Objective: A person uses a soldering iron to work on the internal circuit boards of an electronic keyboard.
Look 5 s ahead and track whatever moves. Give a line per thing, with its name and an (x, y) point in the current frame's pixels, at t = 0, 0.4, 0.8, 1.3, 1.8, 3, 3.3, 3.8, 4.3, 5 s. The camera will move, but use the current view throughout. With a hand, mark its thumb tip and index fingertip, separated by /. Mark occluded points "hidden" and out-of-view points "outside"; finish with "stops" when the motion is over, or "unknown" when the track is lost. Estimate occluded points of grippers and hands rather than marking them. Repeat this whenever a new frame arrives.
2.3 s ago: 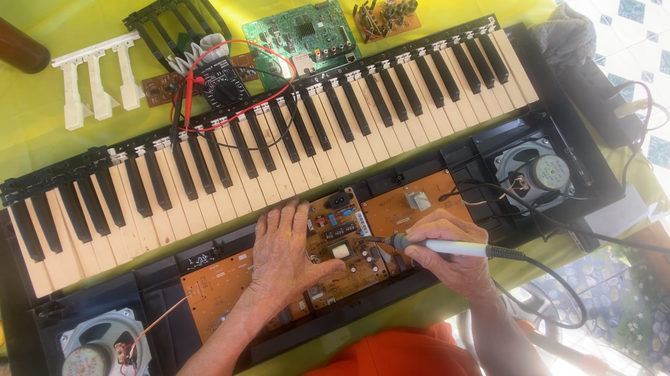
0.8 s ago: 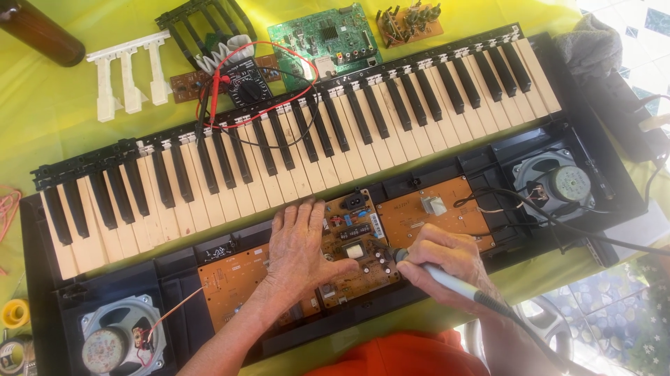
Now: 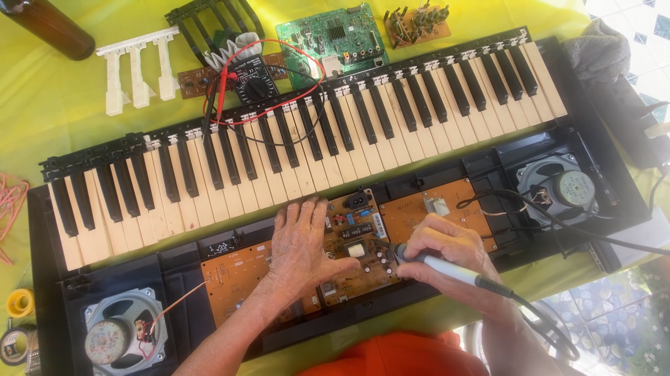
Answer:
white soldering iron with black cord: (438, 265) (443, 257) (387, 246) (348, 215) (369, 205) (364, 226) (370, 233) stops
left hand: (361, 266)/(322, 201) (358, 271)/(322, 199) (321, 269)/(304, 210) (305, 262)/(296, 222) (321, 262)/(304, 219) (337, 272)/(310, 213) stops
right hand: (395, 271)/(408, 261) (417, 268)/(414, 248) (354, 250)/(354, 235) (321, 224)/(323, 211) (340, 210)/(345, 211) (336, 221)/(348, 226) (343, 225)/(354, 233) (347, 233)/(359, 238) stops

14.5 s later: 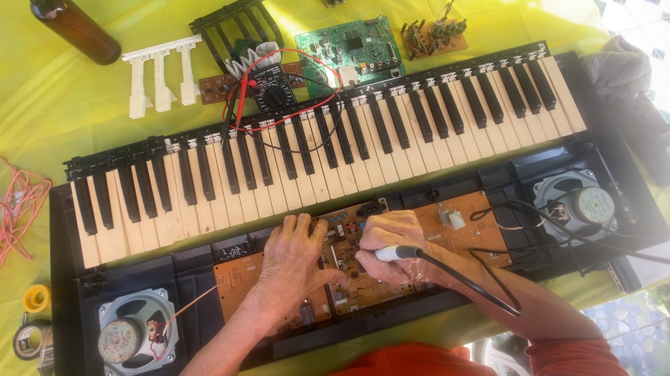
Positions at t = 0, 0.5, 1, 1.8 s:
white soldering iron with black cord: (385, 254) (380, 255) (380, 252) (347, 267)
left hand: (344, 282)/(322, 223) (344, 282)/(322, 225) (344, 282)/(322, 224) (333, 273)/(320, 221)
right hand: (358, 250)/(369, 255) (354, 249)/(365, 256) (356, 245)/(364, 254) (331, 251)/(349, 261)

